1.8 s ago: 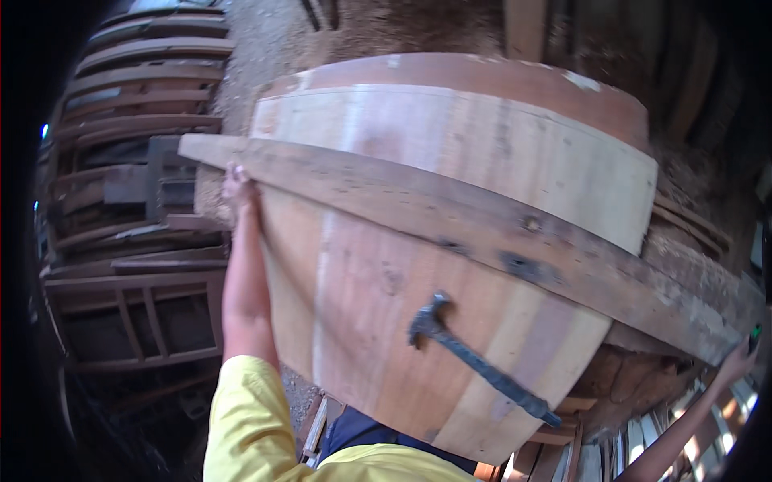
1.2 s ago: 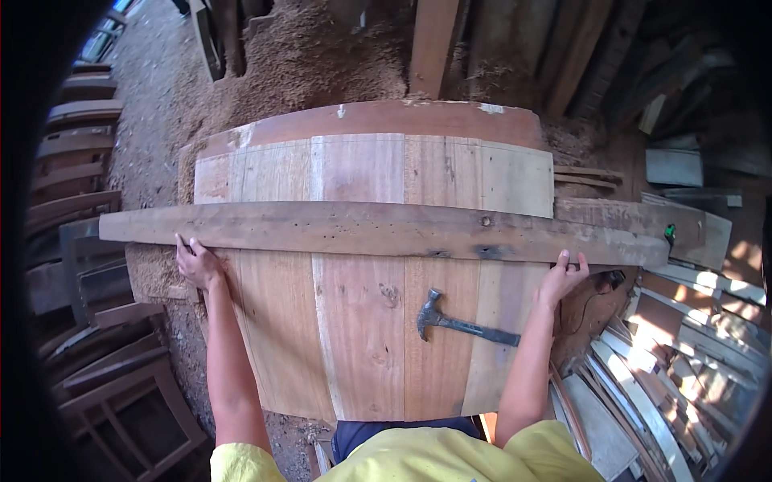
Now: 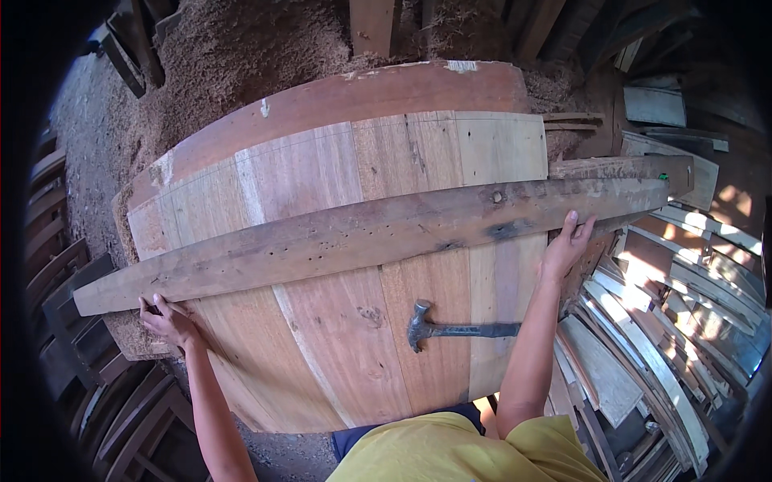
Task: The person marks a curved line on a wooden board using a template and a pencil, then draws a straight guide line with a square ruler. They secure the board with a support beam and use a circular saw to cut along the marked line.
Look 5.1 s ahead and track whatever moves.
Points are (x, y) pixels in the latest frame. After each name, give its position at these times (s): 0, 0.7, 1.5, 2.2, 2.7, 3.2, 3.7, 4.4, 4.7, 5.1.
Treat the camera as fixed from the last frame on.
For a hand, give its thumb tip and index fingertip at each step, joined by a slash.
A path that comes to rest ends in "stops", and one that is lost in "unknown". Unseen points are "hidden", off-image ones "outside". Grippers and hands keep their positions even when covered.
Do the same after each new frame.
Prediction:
long wooden beam: (380, 231) (376, 231) (300, 254) (278, 260) (278, 261) (281, 262) (279, 262) (376, 248) stops
left hand: (154, 294)/(142, 298) (153, 296)/(141, 301) (161, 298)/(145, 297) (140, 308)/(134, 310) (142, 311)/(134, 312) (141, 310)/(133, 311) (139, 310)/(133, 309) (132, 311)/(126, 309) stops
right hand: (575, 212)/(593, 215) (578, 212)/(593, 215) (586, 212)/(598, 217) (591, 209)/(601, 215) (590, 209)/(602, 216) (592, 211)/(603, 217) (590, 211)/(602, 216) (581, 217)/(598, 220) stops

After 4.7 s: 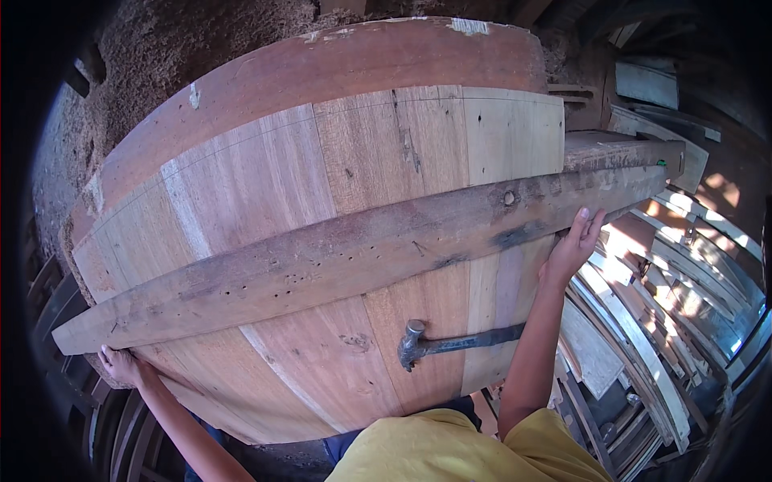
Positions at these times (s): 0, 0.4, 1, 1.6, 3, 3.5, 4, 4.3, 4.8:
long wooden beam: (356, 253) (357, 253) (358, 254) (356, 254) (270, 282) (268, 282) (344, 263) (362, 255) (358, 257)
left hand: (104, 340)/(100, 337) (104, 340)/(102, 335) (104, 340)/(102, 336) (104, 343)/(101, 339) (112, 347)/(106, 346) (112, 348)/(106, 348) (109, 355)/(109, 351) (104, 343)/(103, 338) (104, 346)/(101, 345)

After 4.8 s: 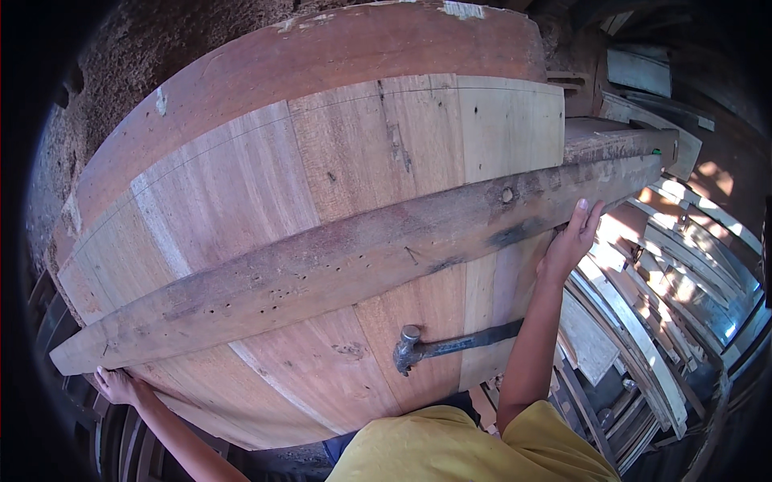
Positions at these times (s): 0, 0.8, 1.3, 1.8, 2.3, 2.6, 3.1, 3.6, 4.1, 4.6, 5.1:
long wooden beam: (346, 260) (338, 263) (340, 262) (341, 263) (343, 262) (339, 257) (359, 225) (342, 250) (370, 250) (347, 263) (347, 262)
claw hammer: (457, 343) (457, 343) (457, 343) (457, 343) (457, 343) (457, 343) (457, 343) (457, 343) (460, 344) (499, 329) (460, 290)
left hand: (99, 365)/(96, 364) (98, 361)/(95, 359) (97, 364)/(94, 361) (97, 364)/(94, 360) (98, 363)/(94, 360) (98, 369)/(93, 368) (235, 240)/(162, 197) (311, 165)/(251, 102) (289, 170)/(241, 110) (308, 168)/(257, 100) (317, 168)/(260, 98)
right hand: (585, 201)/(597, 202) (584, 203)/(597, 205) (585, 202)/(598, 205) (585, 202)/(598, 203) (585, 202)/(598, 204) (582, 200)/(596, 199) (585, 197)/(594, 197) (585, 202)/(593, 202) (448, 349)/(466, 333) (483, 347)/(504, 326) (456, 320)/(470, 301)

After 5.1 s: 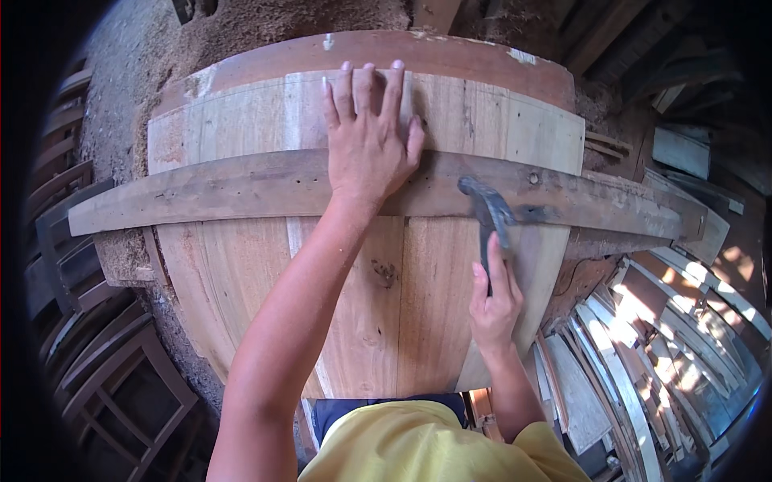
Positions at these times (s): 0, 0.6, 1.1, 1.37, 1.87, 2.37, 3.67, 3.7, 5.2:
long wooden beam: (416, 184) (429, 167) (394, 142) (398, 138) (415, 133) (410, 151) (447, 99) (453, 92) (521, 97)
claw hammer: (491, 235) (496, 267) (178, 208) (173, 196) (185, 193) (413, 334) (426, 313) stops
wooden panel of joined planks: (368, 235) (368, 235) (368, 235) (368, 235) (368, 235) (368, 235) (356, 210) (359, 203) (417, 222)
left hand: (418, 117)/(405, 61) (388, 102)/(369, 65) (299, 120)/(251, 79) (307, 118)/(258, 76) (296, 117)/(247, 80) (260, 194)/(243, 173) (237, 318)/(252, 303) (233, 319)/(248, 303) (646, 266)/(656, 246)
right hand: (480, 269)/(497, 242) (482, 293)/(530, 237) (239, 237)/(193, 199) (223, 208)/(183, 189) (232, 219)/(193, 188) (434, 340)/(433, 327) (517, 313)/(531, 302) (513, 311)/(527, 300) (558, 354)/(555, 350)

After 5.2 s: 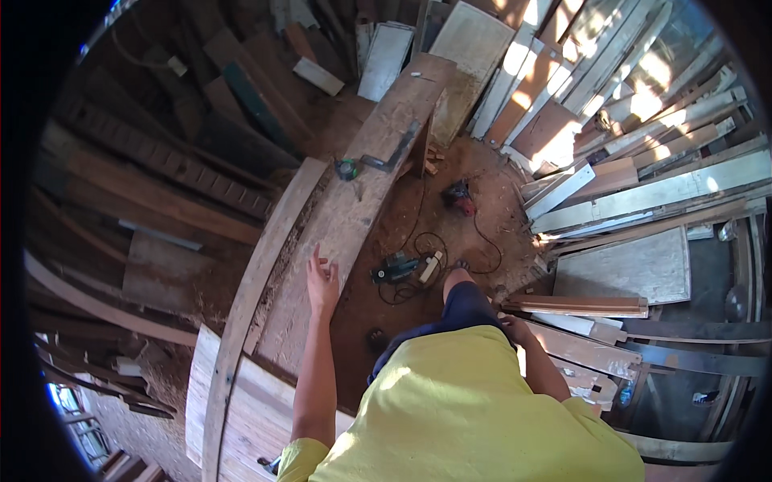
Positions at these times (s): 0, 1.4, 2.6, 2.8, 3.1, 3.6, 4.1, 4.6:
red circular saw: (458, 199) (446, 217) (482, 205) (487, 209) (470, 212) (341, 186) (218, 259) (229, 273)
green and black tape measure: (346, 170) (408, 83) (388, 86) (388, 86) (388, 86) hidden hidden hidden
left hand: (330, 263)/(313, 247) (399, 90)/(384, 76) (404, 169)/(385, 153) (356, 303)/(328, 299) (315, 423)/(300, 434) (275, 409)/(264, 417) (225, 401)/(219, 416) unknown
right hand: (492, 326)/(492, 324) (445, 236)/(443, 236) (477, 195)/(477, 187) (468, 210)/(466, 202) (431, 239)/(428, 234) (299, 207)/(294, 196) (192, 285)/(187, 281) (201, 299)/(194, 292)

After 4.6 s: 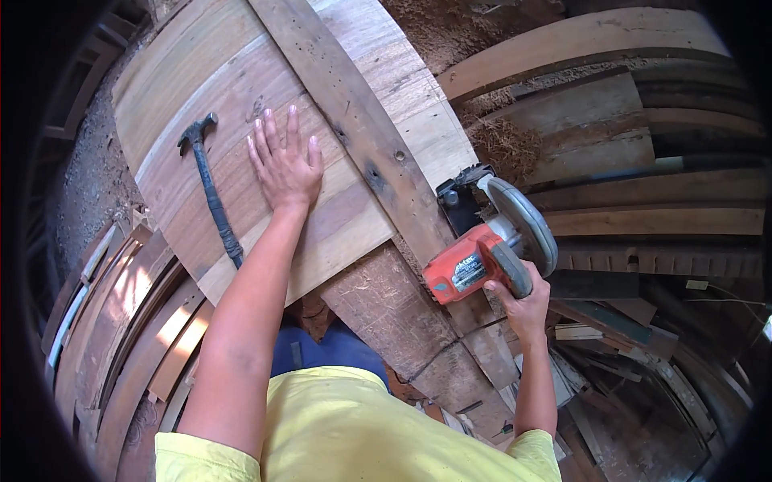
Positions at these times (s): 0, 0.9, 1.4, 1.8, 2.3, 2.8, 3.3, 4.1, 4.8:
red circular saw: (491, 241) (484, 230) (482, 224) (479, 217) (473, 203) (467, 193) (456, 177) stops
right hand: (486, 283)/(505, 263) (492, 263)/(502, 232) (494, 262)/(501, 228) (489, 256)/(497, 221) (485, 243)/(492, 207) (481, 230)/(490, 194) (475, 211)/(479, 176) (463, 197)/(475, 185) (461, 197)/(471, 180)

